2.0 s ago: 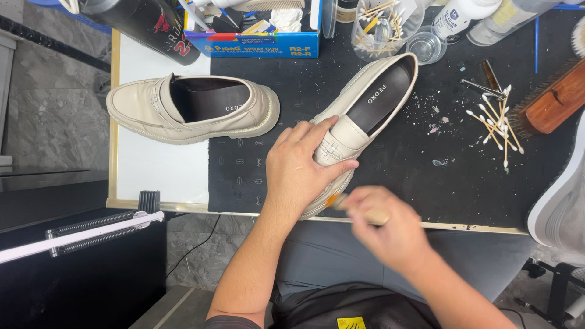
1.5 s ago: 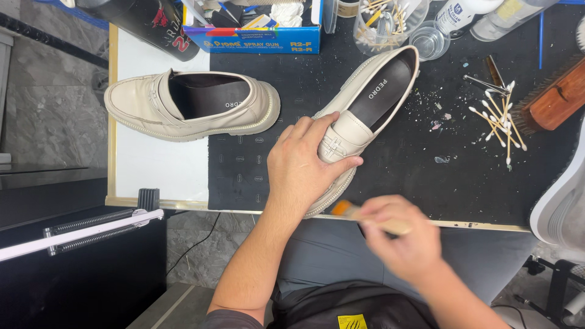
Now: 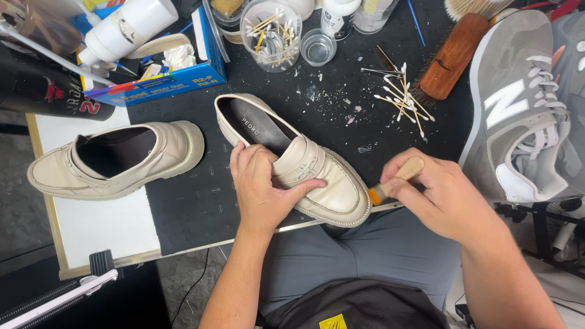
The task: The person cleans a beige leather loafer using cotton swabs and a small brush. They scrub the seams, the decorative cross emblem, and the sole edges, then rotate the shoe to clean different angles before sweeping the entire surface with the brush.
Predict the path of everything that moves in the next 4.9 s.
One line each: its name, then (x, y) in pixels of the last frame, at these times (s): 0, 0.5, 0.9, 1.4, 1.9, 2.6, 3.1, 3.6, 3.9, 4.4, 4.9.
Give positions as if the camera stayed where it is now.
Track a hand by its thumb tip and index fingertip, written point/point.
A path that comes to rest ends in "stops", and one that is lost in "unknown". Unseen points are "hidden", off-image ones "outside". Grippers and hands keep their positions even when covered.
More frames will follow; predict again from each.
beige leather loafer: (292, 160) (294, 159) (293, 160) (296, 167) (283, 140) (291, 146) (291, 145) (291, 145) (290, 146) (292, 148) (276, 159)
small wooden brush with orange bristles: (396, 181) (391, 195) (375, 163) (402, 152) (390, 137) (338, 184) (350, 171) (370, 148) (365, 154) (336, 188) (358, 133)
left hand: (324, 186)/(277, 167) (325, 185)/(278, 166) (323, 184)/(277, 165) (331, 170)/(286, 182) (309, 147)/(276, 161) (298, 175)/(281, 176) (298, 172)/(281, 174) (299, 172)/(281, 175) (298, 174)/(280, 176) (299, 173)/(280, 179) (292, 185)/(274, 181)
right hand: (391, 182)/(392, 181) (391, 197)/(391, 192) (367, 171)/(370, 166) (400, 164)/(401, 153) (381, 144)/(392, 132) (337, 188)/(342, 176) (343, 180)/(346, 170) (361, 151)/(366, 148) (360, 155)/(365, 153) (330, 192)/(336, 186) (355, 137)/(362, 127)

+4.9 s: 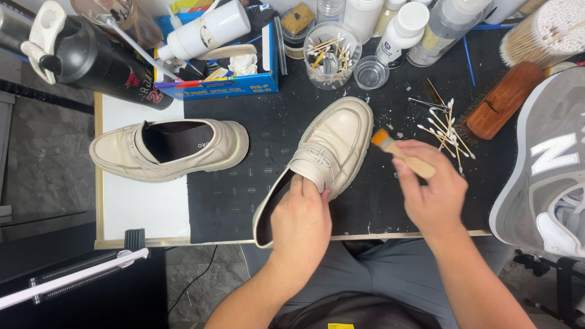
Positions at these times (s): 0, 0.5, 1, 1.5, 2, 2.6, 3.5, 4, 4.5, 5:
beige leather loafer: (315, 166) (317, 151) (294, 159) (287, 161) (284, 159) (286, 159) (278, 166) (325, 186) (337, 167) (327, 160)
small wooden brush with orange bristles: (402, 154) (373, 184) (330, 216) (313, 242) (307, 251) (315, 239) (365, 201) (469, 157) (478, 141) (459, 158)
left hand: (327, 194)/(310, 187) (311, 203)/(304, 182) (296, 203)/(284, 203) (297, 199)/(283, 201) (296, 197)/(283, 200) (296, 198)/(284, 199) (290, 248)/(275, 230) (389, 242)/(368, 228) (421, 179)/(390, 166) (401, 179)/(377, 164)
right hand: (398, 158)/(407, 149) (369, 186)/(373, 184) (327, 221)/(329, 213) (312, 249)/(313, 249) (306, 257)/(306, 251) (308, 247)/(312, 241) (366, 202)/(367, 197) (475, 157)/(472, 146) (480, 141)/(476, 137) (462, 157)/(459, 154)

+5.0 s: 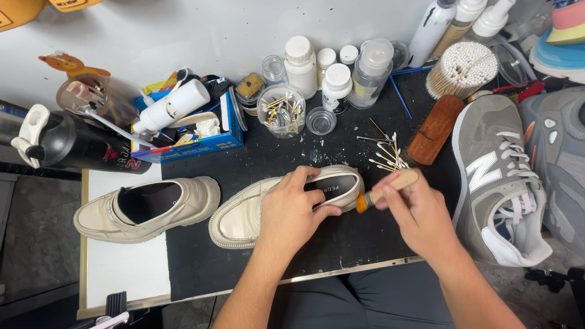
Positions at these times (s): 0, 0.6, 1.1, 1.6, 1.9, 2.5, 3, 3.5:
small wooden brush with orange bristles: (386, 190) (380, 197) (383, 179) (381, 192) (383, 166) (390, 186) (374, 204) (358, 194)
left hand: (341, 214)/(321, 204) (338, 215)/(319, 206) (338, 218)/(320, 209) (339, 214)/(321, 204) (342, 217)/(323, 208) (340, 212)/(322, 203) (326, 212)/(313, 199) (319, 207)/(304, 196)
right hand: (387, 189)/(386, 187) (384, 190)/(383, 186) (385, 172)/(386, 169) (387, 185)/(387, 184) (386, 166)/(387, 163) (386, 185)/(389, 183) (376, 204)/(382, 198) (359, 195)/(365, 188)

